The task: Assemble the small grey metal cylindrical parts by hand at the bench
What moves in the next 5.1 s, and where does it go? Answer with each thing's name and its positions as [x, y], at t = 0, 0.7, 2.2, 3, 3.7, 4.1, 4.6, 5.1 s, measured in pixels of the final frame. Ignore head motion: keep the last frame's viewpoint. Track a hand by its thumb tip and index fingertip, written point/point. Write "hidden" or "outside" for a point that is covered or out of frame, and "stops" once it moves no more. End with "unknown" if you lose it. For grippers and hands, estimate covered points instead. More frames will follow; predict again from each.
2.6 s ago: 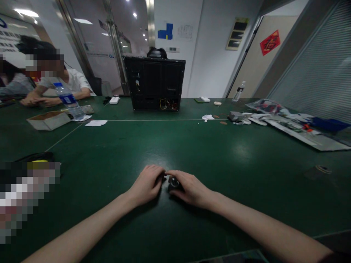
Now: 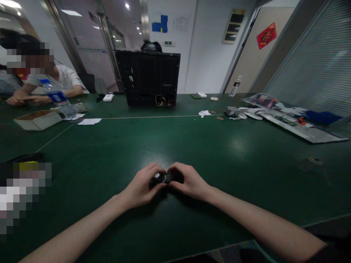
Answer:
small grey metal motor: [167, 178] [167, 174] [166, 179] [166, 182] [166, 176] [172, 165] [170, 170] [165, 180]
left hand: [164, 184]/[167, 176] [160, 179]/[166, 171] [163, 182]/[170, 174] [166, 188]/[168, 178] [165, 180]/[165, 173] [160, 172]/[163, 169] [160, 173]/[164, 169] [165, 186]/[165, 179]
right hand: [170, 184]/[168, 174] [171, 181]/[167, 171] [173, 181]/[167, 174] [172, 187]/[164, 175] [167, 184]/[165, 177] [175, 166]/[171, 166] [171, 174]/[170, 163] [168, 188]/[167, 178]

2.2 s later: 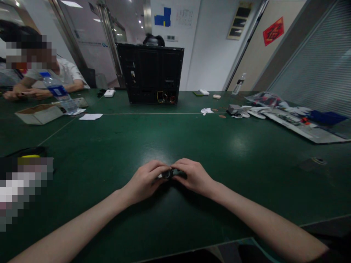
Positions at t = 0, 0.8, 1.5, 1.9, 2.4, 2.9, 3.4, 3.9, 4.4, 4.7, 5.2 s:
small grey metal motor: [168, 175] [168, 178] [168, 173] [175, 161] [173, 166] [167, 176] [167, 174] [170, 164] [171, 165] [168, 173] [166, 171]
left hand: [165, 178]/[171, 170] [168, 184]/[170, 174] [167, 176]/[167, 169] [162, 168]/[165, 166] [162, 169]/[165, 166] [167, 182]/[166, 175] [164, 172]/[164, 172] [162, 169]/[164, 174] [163, 170]/[165, 174] [165, 175]/[165, 174] [165, 177]/[165, 171]
right hand: [174, 177]/[168, 170] [173, 183]/[165, 171] [169, 180]/[167, 174] [177, 162]/[173, 163] [173, 170]/[171, 159] [169, 184]/[168, 174] [170, 185]/[165, 165] [172, 174]/[168, 161] [172, 177]/[170, 160] [173, 180]/[167, 166] [173, 181]/[166, 167]

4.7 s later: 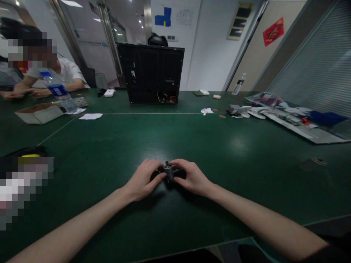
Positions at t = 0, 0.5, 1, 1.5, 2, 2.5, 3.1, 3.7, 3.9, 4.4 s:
small grey metal motor: [168, 172] [167, 171] [169, 174] [169, 172] [167, 173] [171, 169] [273, 145] [276, 145] stops
tiny metal pinion gear: [167, 163] [166, 167] hidden hidden hidden hidden [174, 172] [174, 172] [174, 172] [172, 169]
left hand: [165, 174]/[166, 174] [165, 177]/[165, 171] [166, 181]/[168, 175] [166, 178]/[167, 171] [168, 181]/[165, 168] [167, 176]/[165, 167] [165, 173]/[166, 170] stops
right hand: [173, 180]/[168, 165] [173, 181]/[166, 167] [171, 173]/[168, 172] [177, 174]/[172, 172] [169, 181]/[165, 167] [171, 174]/[166, 165] [264, 145]/[267, 143] unknown

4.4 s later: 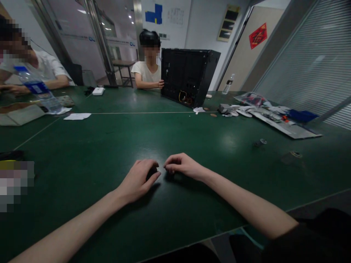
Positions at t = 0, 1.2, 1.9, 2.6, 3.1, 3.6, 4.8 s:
tiny metal pinion gear: [166, 169] [173, 155] [172, 154] [174, 152] hidden hidden hidden
right hand: [166, 167]/[164, 168] [177, 156]/[172, 155] [176, 154]/[171, 152] [178, 151]/[174, 152] [216, 129]/[214, 126] [266, 140]/[266, 140] [268, 140]/[275, 138]

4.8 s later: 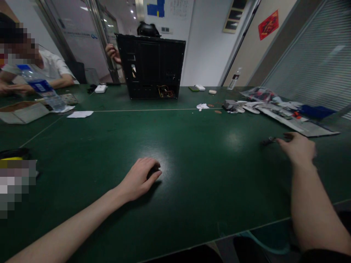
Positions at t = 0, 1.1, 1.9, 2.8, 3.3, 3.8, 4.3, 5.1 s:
larger grey metal cylindrical housing: hidden [172, 178] [159, 189] [164, 171] [158, 175] [157, 176] [160, 176] [162, 176]
left hand: [161, 172]/[162, 171] [160, 173]/[161, 172] [158, 173]/[161, 172] [158, 177]/[162, 164] [158, 177]/[162, 168] [159, 181]/[160, 171] stops
right hand: [276, 138]/[285, 135] [178, 183]/[162, 170] [159, 195]/[156, 175] [168, 157]/[165, 163] [163, 168]/[156, 177] [160, 191]/[157, 186] stops

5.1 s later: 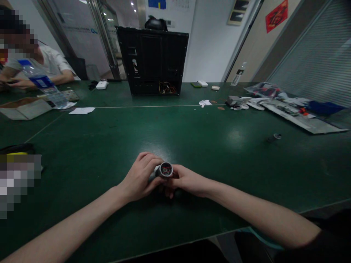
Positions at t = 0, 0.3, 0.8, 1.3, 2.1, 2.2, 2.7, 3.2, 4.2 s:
left hand: [163, 176]/[165, 167] [163, 177]/[166, 168] [161, 179]/[166, 167] [161, 176]/[167, 166] [160, 173]/[162, 163] [160, 174]/[164, 164] [156, 172]/[162, 156] [155, 164]/[160, 155] [162, 181]/[165, 172]
right hand: [161, 186]/[161, 182] [161, 185]/[161, 180] [166, 166]/[162, 170] [165, 162]/[161, 161] [166, 163]/[163, 160] [166, 165]/[163, 159] [164, 187]/[162, 161] [165, 183]/[159, 166] [166, 171]/[164, 171]

